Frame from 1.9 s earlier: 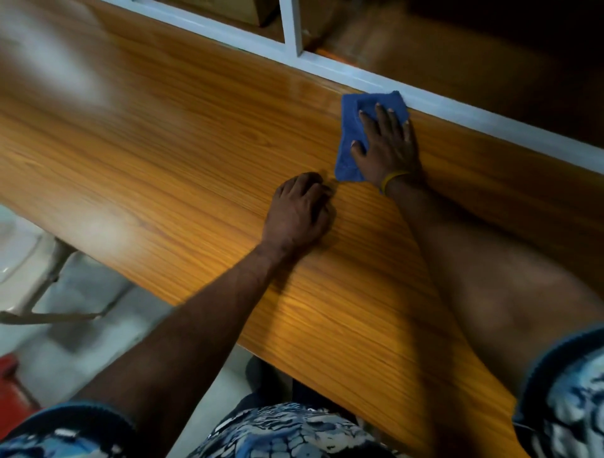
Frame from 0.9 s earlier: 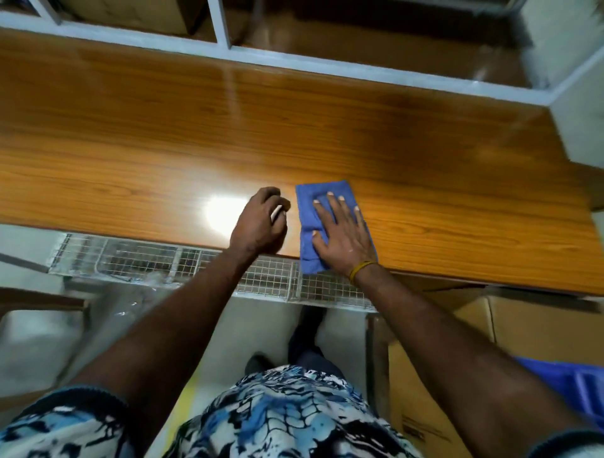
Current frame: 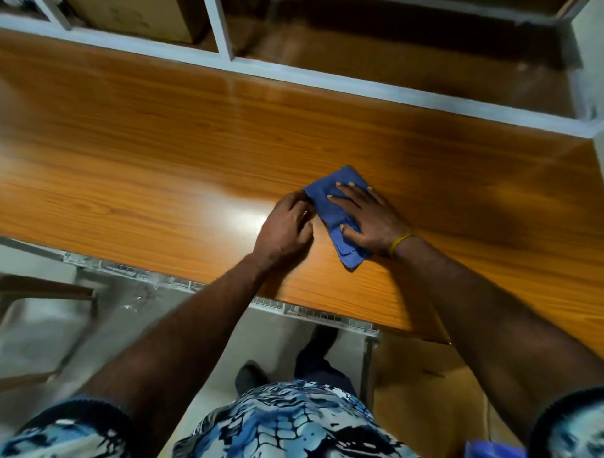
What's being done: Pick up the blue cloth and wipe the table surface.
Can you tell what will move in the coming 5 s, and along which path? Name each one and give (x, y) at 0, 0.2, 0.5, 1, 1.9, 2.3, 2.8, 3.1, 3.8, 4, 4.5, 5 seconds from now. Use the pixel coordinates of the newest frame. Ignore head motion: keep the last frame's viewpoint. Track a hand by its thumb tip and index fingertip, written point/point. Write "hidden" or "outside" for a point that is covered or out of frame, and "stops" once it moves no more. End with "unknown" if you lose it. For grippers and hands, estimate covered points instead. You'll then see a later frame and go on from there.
blue cloth: (342, 213) (348, 189) (356, 153) (364, 128) (376, 243) (383, 272) (399, 234) (410, 197) (420, 135) (427, 136) (446, 191) (447, 269)
left hand: (307, 223)/(309, 213) (318, 208)/(319, 193) (333, 184)/(331, 170) (336, 179)/(332, 167) (321, 230)/(329, 219) (325, 248)/(336, 238) (358, 230)/(363, 217) (370, 217)/(379, 200) (386, 184)/(389, 170) (386, 184)/(389, 170) (386, 192)/(390, 179) (394, 236)/(398, 223)
right hand: (341, 227)/(332, 194) (348, 200)/(339, 172) (355, 162)/(347, 139) (357, 137)/(357, 111) (358, 242)/(380, 218) (374, 280)/(386, 247) (395, 245)/(400, 213) (405, 208)/(404, 178) (411, 144)/(413, 119) (415, 141)/(426, 118) (428, 189)/(454, 174) (428, 258)/(464, 255)

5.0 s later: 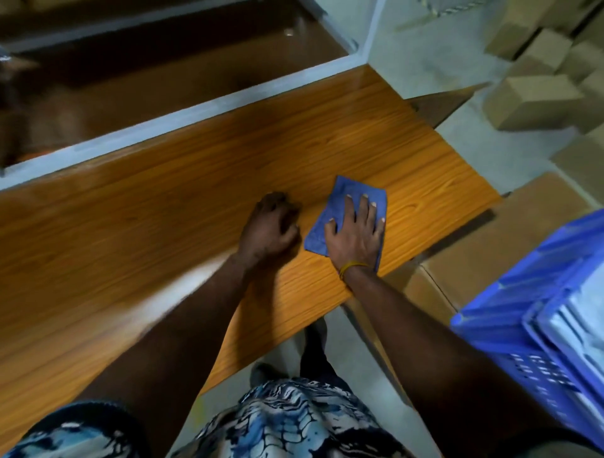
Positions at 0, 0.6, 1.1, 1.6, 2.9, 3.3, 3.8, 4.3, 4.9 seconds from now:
blue cloth: (349, 220) (388, 225) (428, 207) (450, 189) (396, 116) (381, 101) (348, 97) (317, 128) (335, 200)
left hand: (296, 227)/(292, 213) (323, 229)/(323, 210) (367, 205)/(367, 192) (380, 190)/(377, 178) (360, 147)/(355, 140) (355, 134)/(350, 126) (343, 146)/(339, 138) (313, 177)/(309, 166) (295, 244)/(293, 231)
right hand: (332, 222)/(352, 201) (372, 226)/(396, 210) (412, 205)/(438, 195) (434, 187)/(459, 178) (382, 118)/(395, 102) (369, 103)/(380, 86) (342, 105)/(336, 84) (319, 139)/(303, 119) (330, 212)/(319, 185)

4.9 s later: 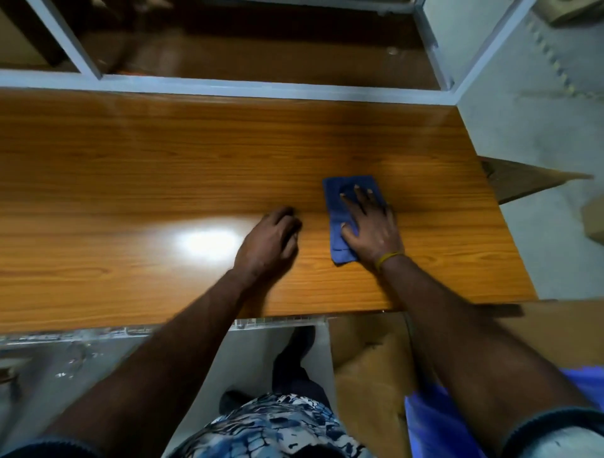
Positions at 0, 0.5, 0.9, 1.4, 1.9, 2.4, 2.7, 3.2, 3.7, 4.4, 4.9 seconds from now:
blue cloth: (354, 217) (335, 249) (324, 191) (280, 168) (203, 250) (114, 276) (27, 267) outside outside outside outside
left hand: (293, 237)/(298, 225) (262, 262)/(267, 250) (255, 230)/(259, 217) (232, 216)/(233, 200) (141, 297)/(142, 278) (33, 342)/(30, 314) outside outside outside outside outside
right hand: (344, 226)/(346, 197) (317, 248)/(342, 226) (308, 193)/(329, 174) (270, 178)/(272, 153) (196, 257)/(194, 233) (103, 281)/(105, 252) (20, 275)/(16, 244) outside outside outside outside

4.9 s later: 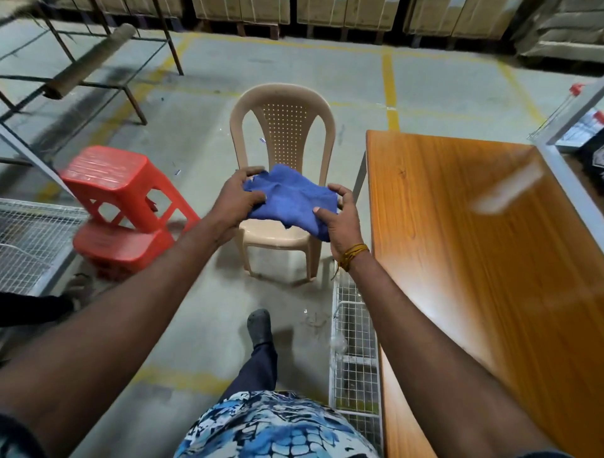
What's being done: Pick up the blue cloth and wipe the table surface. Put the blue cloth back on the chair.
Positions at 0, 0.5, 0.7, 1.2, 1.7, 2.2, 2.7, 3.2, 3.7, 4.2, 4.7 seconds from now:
blue cloth: (291, 201) (280, 178) (282, 183) (283, 191) (280, 200) (281, 202) (281, 202) hidden hidden hidden hidden
left hand: (262, 202)/(267, 178) (258, 187)/(268, 186) (259, 198)/(271, 186) (270, 196)/(276, 193) (267, 202)/(272, 204) (281, 197)/(289, 196) (282, 321)/(295, 324) outside unknown
right hand: (317, 212)/(329, 189) (293, 181)/(291, 174) (291, 190)/(287, 184) (292, 197)/(289, 189) (295, 209)/(293, 207) (301, 206)/(306, 199) (288, 362)/(304, 355) outside unknown

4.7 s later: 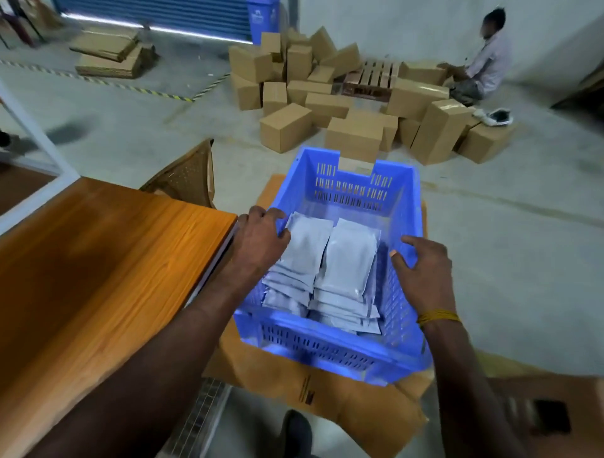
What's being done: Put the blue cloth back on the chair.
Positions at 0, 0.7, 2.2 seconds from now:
blue plastic crate of white packets: (338, 264) (328, 283) (50, 263)
left hand: (284, 230)/(279, 214) (264, 248)/(269, 236) outside
right hand: (392, 256)/(401, 241) (406, 258)/(404, 255) (59, 177)/(58, 173)

